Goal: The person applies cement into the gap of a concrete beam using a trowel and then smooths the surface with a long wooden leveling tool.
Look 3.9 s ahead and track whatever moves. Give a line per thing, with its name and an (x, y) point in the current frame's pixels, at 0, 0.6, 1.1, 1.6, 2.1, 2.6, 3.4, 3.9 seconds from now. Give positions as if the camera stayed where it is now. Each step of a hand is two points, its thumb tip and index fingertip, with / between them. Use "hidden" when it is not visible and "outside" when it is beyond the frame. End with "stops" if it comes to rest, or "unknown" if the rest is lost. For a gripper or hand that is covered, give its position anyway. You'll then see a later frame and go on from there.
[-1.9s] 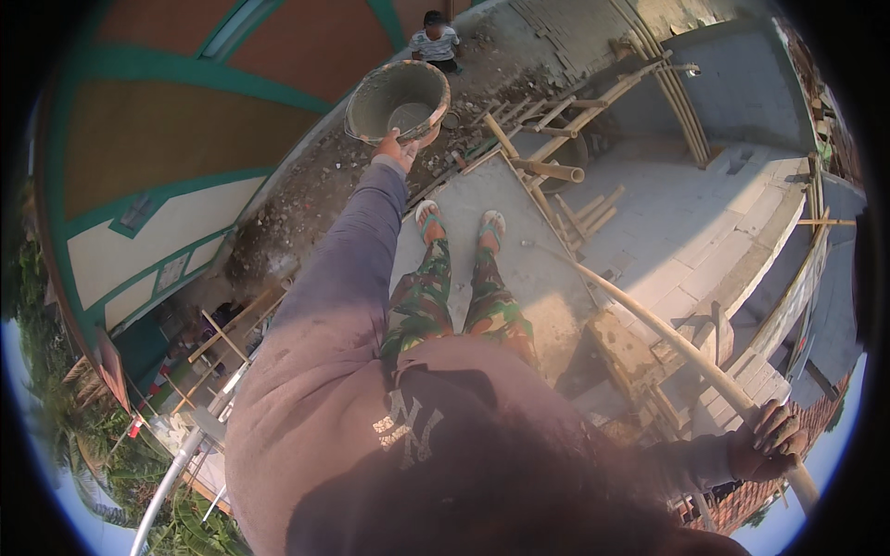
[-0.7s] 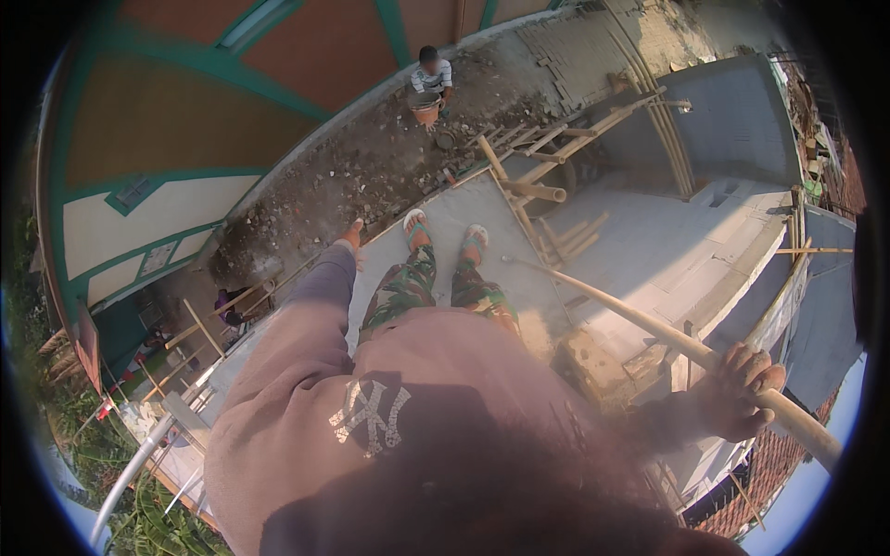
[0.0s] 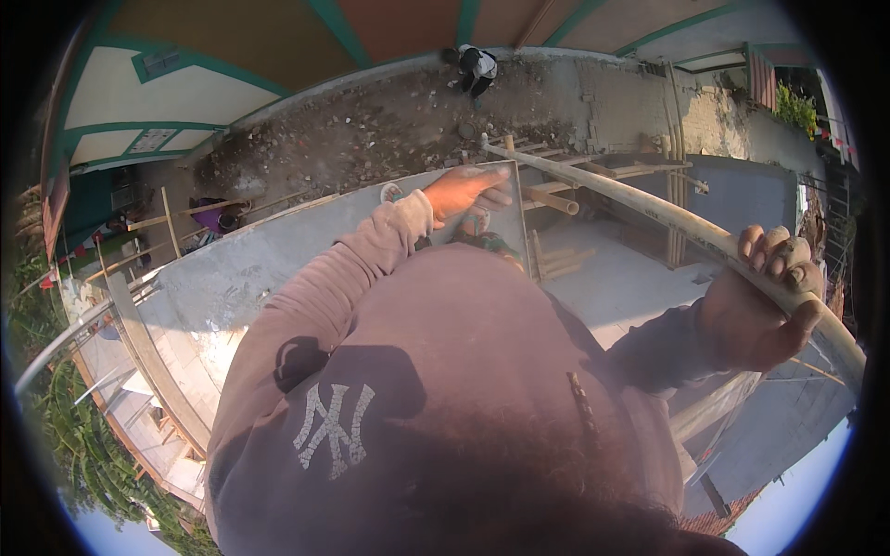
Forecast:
long bamboo pole with hook: (654, 208) (449, 162) (436, 150) (445, 143) (438, 143) (436, 142) stops
left hand: (497, 165)/(500, 187) (458, 152)/(463, 160) (424, 252)/(395, 244) (429, 261)/(391, 254) (424, 255)/(392, 257) stops
right hand: (806, 325)/(789, 272) (478, 174)/(465, 182) (460, 177)/(461, 183) (452, 162)/(453, 166) (452, 159)/(454, 165) (452, 158)/(453, 163) (454, 155)/(457, 159) (455, 149)/(457, 154)

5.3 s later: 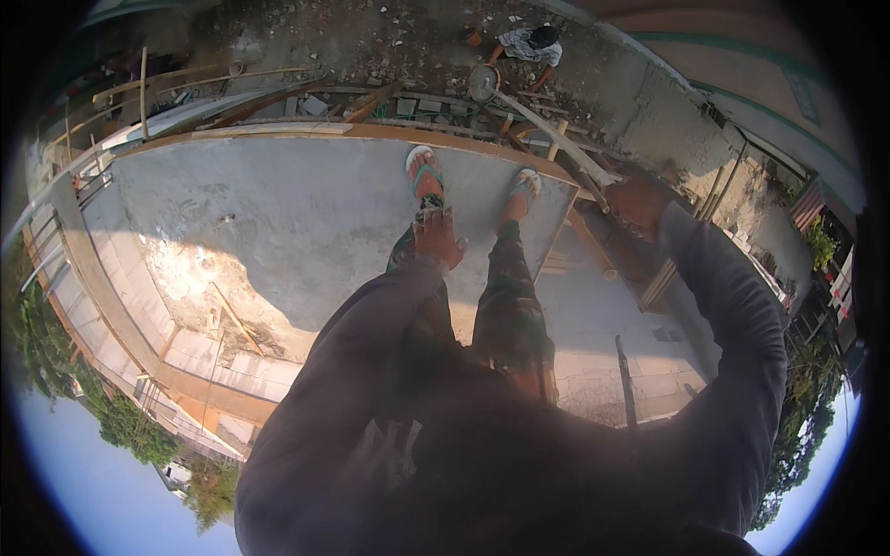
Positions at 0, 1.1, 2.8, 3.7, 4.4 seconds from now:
long bamboo pole with hook: (563, 142) (619, 338) outside (210, 463) (146, 446)
orange bucket of cement: (483, 83) (459, 125) (315, 352) (329, 339) (329, 339)
left hand: (469, 244)/(447, 207) (737, 420)/(730, 392) (273, 423)/(275, 421) (241, 378)/(260, 375) (335, 350)/(345, 342)
right hand: (605, 189)/(611, 205) (568, 167)/(558, 182) outside (205, 508)/(205, 497) (151, 413)/(150, 408)

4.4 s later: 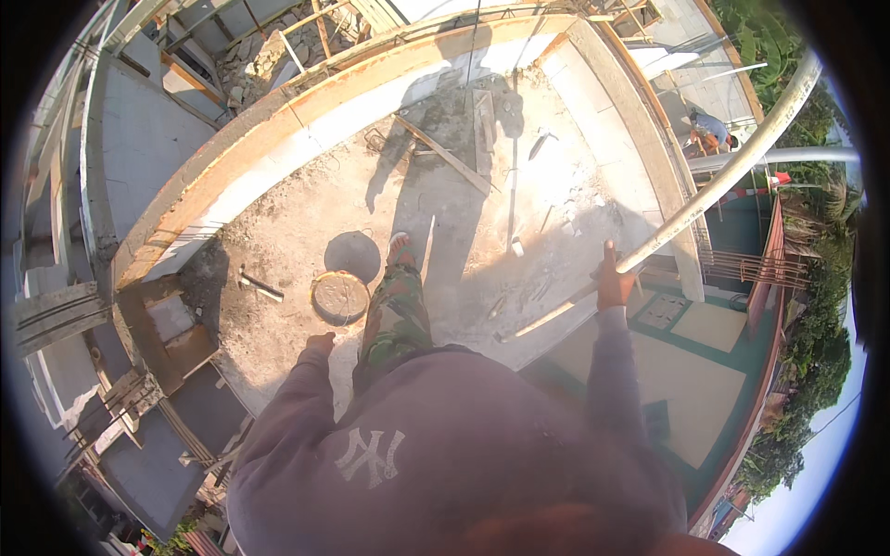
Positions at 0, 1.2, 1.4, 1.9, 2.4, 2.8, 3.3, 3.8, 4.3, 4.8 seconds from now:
long bamboo pole with hook: (654, 243) (375, 89) stops
orange bucket of cement: (339, 297) (334, 300) (361, 312) (365, 289) (416, 243) (448, 238) (507, 124) (564, 17) outside outside
left hand: (331, 335)/(327, 337) (336, 318)/(335, 331) (333, 320)/(334, 334) (359, 290)/(350, 296) (415, 273)/(403, 252) (446, 254)/(433, 235) (506, 104)/(496, 118) outside outside outside
right hand: (607, 238)/(604, 261) (482, 219)/(490, 225) (542, 323)/(549, 330) (581, 339)/(576, 328) (601, 280)/(595, 286) (627, 270)/(617, 278) (632, 222)/(627, 228) (627, 149)/(625, 156) (630, 99)/(627, 107) (634, 121)/(632, 127)

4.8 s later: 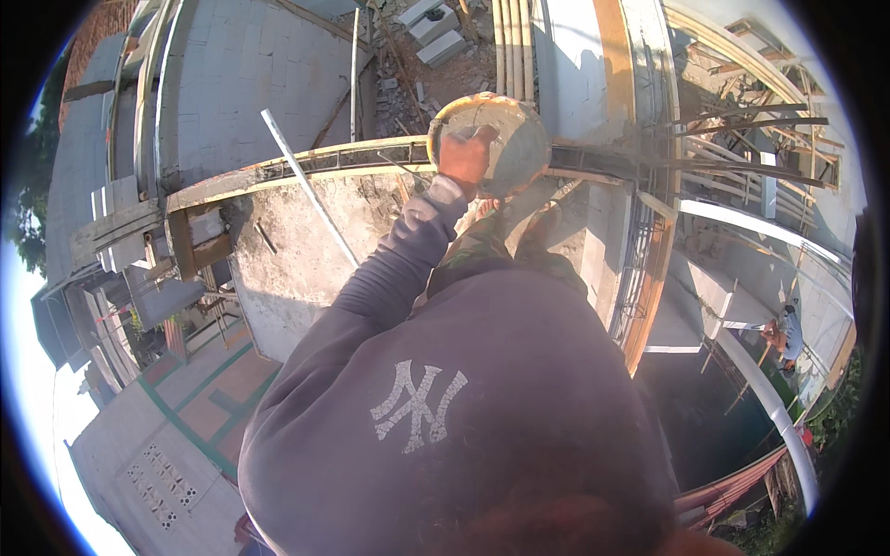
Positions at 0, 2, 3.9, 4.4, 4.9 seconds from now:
right hand: (601, 333)/(600, 332) (658, 275)/(652, 276) unknown

